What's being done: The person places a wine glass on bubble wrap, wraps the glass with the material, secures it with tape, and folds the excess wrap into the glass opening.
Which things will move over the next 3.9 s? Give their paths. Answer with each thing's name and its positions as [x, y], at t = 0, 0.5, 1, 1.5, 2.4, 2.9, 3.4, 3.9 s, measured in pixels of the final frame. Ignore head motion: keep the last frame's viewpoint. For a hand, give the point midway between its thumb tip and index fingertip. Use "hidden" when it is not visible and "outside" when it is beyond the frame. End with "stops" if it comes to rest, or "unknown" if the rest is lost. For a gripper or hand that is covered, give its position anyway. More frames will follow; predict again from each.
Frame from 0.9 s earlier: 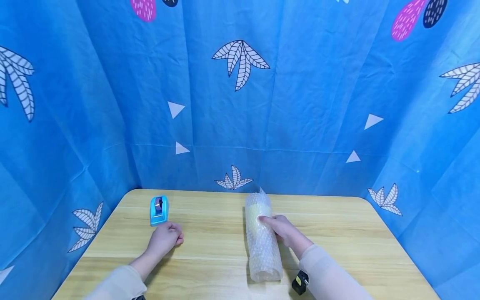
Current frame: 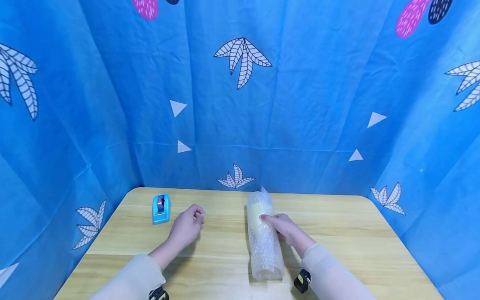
left hand: [201, 215] [219, 209] [235, 202] [246, 205] [255, 210] stops

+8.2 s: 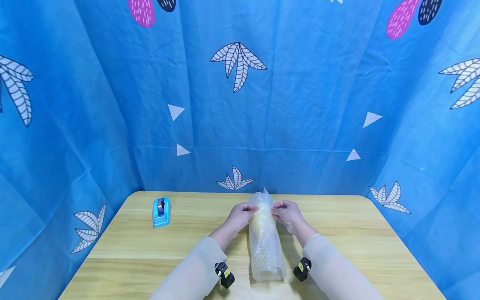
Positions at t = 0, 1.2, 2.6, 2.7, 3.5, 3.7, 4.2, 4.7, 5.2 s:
bubble-wrapped yellow wine glass: [265, 237] [264, 236] [262, 224] [263, 223] [262, 213] [261, 211] stops
left hand: [252, 213] [249, 219] [249, 210] [250, 208] [248, 200] [248, 201] [248, 195] [252, 190] [253, 188]
right hand: [270, 210] [266, 220] [267, 208] [267, 207] [267, 200] [267, 200] [266, 200] [265, 200] [268, 189]

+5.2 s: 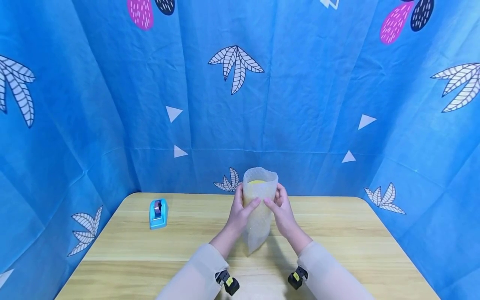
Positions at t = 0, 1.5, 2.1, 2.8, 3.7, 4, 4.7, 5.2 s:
bubble-wrapped yellow wine glass: [259, 210] [258, 211] [259, 211] [258, 215] [258, 220] [258, 223] stops
left hand: [250, 190] [247, 189] [250, 188] [251, 188] [251, 191] [255, 196] [261, 203] [262, 206]

